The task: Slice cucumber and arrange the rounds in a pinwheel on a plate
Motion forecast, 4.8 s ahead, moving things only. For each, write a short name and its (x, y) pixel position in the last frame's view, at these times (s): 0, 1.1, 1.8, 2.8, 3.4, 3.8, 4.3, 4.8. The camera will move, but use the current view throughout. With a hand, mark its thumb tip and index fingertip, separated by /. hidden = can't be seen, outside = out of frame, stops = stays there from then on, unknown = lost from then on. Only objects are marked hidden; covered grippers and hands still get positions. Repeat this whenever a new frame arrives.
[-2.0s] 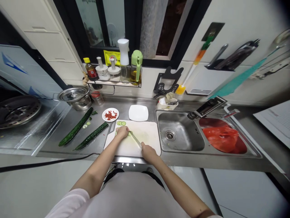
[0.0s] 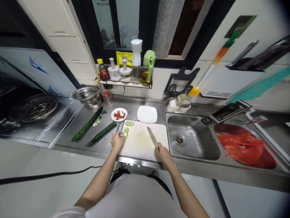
kitchen knife with black handle: (154, 140) (153, 140) (153, 140) (147, 148) (147, 148) (147, 148) (145, 146) (147, 149)
cucumber round: (132, 124) (135, 128) (138, 136) stops
left hand: (123, 136)/(123, 133) (133, 126)/(135, 126) (138, 136)/(138, 132) (138, 138)/(138, 134) stops
right hand: (157, 148)/(157, 147) (158, 149)/(156, 147) (158, 149)/(157, 147) (153, 156)/(152, 155) (153, 156)/(152, 155) (155, 160)/(151, 155) (152, 157)/(149, 153) (154, 160)/(151, 156)

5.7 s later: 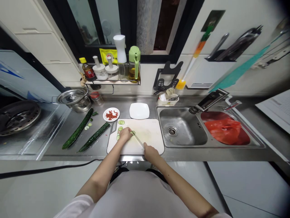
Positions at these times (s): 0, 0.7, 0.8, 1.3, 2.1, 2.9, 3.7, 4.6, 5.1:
kitchen knife with black handle: (140, 141) (142, 143) (141, 143) (141, 142) (149, 139) stops
cucumber round: (133, 133) (133, 134) (133, 134) (133, 134) (132, 135) (119, 140) stops
cucumber round: (123, 122) (123, 122) (123, 122) (123, 122) (123, 122) (123, 122) (123, 122) (123, 122) (135, 132)
left hand: (132, 134)/(131, 132) (129, 133)/(131, 132) (129, 133)/(131, 132) (130, 133)/(131, 132) (132, 133)/(131, 134) (117, 138)/(116, 139) (119, 133)/(118, 131) (121, 123)/(122, 122) (132, 131)/(133, 130)
right hand: (147, 150)/(144, 148) (149, 152)/(146, 150) (149, 152)/(146, 150) (148, 151)/(145, 148) (154, 147)/(154, 146) stops

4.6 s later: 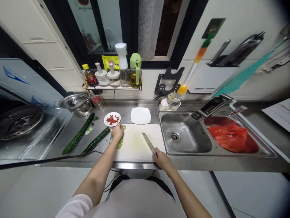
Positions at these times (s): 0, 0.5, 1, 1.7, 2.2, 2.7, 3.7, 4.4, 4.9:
kitchen knife with black handle: (150, 145) (150, 145) (148, 147) (146, 150) (144, 148) (143, 147) (143, 148) (144, 148) (150, 146)
cucumber round: (124, 127) (135, 138) stops
left hand: (122, 128)/(123, 127) (133, 136)/(133, 135) (132, 137)/(133, 137) (131, 137)/(132, 136) (131, 137)/(132, 136) (131, 137)/(132, 136) (132, 139)/(133, 137) stops
right hand: (155, 154)/(155, 154) (156, 154)/(155, 153) (155, 155)/(154, 155) (154, 159)/(151, 157) (153, 158)/(149, 155) (151, 156)/(148, 154) (151, 157)/(148, 155) (152, 158)/(149, 156) (156, 155)/(155, 154)

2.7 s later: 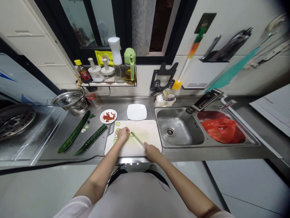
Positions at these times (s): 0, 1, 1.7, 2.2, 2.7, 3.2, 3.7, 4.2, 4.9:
kitchen knife with black handle: (140, 142) (140, 142) (141, 143) (147, 140) stops
cucumber round: (131, 134) (132, 135) (132, 135) (132, 135) (127, 142) (117, 144) stops
left hand: (128, 133)/(129, 132) (129, 134)/(130, 133) (128, 134)/(130, 133) (130, 134)/(130, 134) (126, 140)/(124, 141) (116, 143)/(114, 143) (113, 144)/(112, 144) (115, 133)/(114, 130) (118, 124)/(117, 123)
right hand: (148, 149)/(145, 148) (148, 151)/(145, 149) (149, 151)/(146, 150) (152, 149)/(152, 148) stops

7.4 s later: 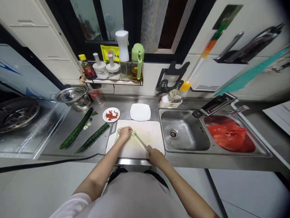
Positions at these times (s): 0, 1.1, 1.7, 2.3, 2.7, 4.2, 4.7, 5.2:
kitchen knife with black handle: (143, 144) (142, 145) (142, 146) (144, 149) (144, 147) (154, 143) (157, 140) (158, 140)
cucumber round: (134, 134) (133, 134) (134, 134) (134, 134) (134, 134) (131, 136) (117, 147) (117, 146)
left hand: (129, 131)/(132, 131) (130, 132)/(132, 131) (132, 134)/(132, 132) (131, 134)/(132, 132) (131, 133)/(133, 132) (128, 135)/(128, 134) (114, 145)/(115, 144) (114, 145)/(115, 143)
right hand: (151, 153)/(148, 151) (150, 151)/(147, 149) (150, 152)/(147, 150) (151, 154)/(148, 151) (151, 153)/(148, 151) (157, 147)/(156, 146) (160, 141)/(160, 141) (161, 142)/(164, 140)

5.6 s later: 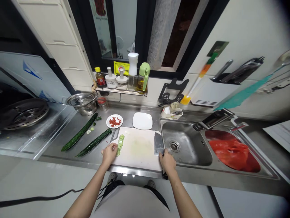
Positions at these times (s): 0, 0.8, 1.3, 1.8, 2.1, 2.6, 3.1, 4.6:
white square plate: (142, 121) (143, 121) (143, 121) (142, 124) (141, 136) (140, 145) stops
cucumber round: (118, 152) hidden hidden hidden hidden (119, 147) (119, 147) (122, 146)
left hand: (116, 147)/(117, 146) (134, 124)/(131, 119) (133, 126)/(134, 123) (130, 129)/(132, 125) (127, 142)/(129, 138) (124, 152)/(127, 147) (125, 151)/(126, 147) (122, 144)/(121, 142)
right hand: (161, 152)/(164, 152) (154, 125)/(155, 123) (152, 127)/(152, 124) (153, 131)/(152, 128) (153, 142)/(152, 138) (153, 153)/(151, 149) (152, 153)/(151, 148) (152, 150)/(153, 145)

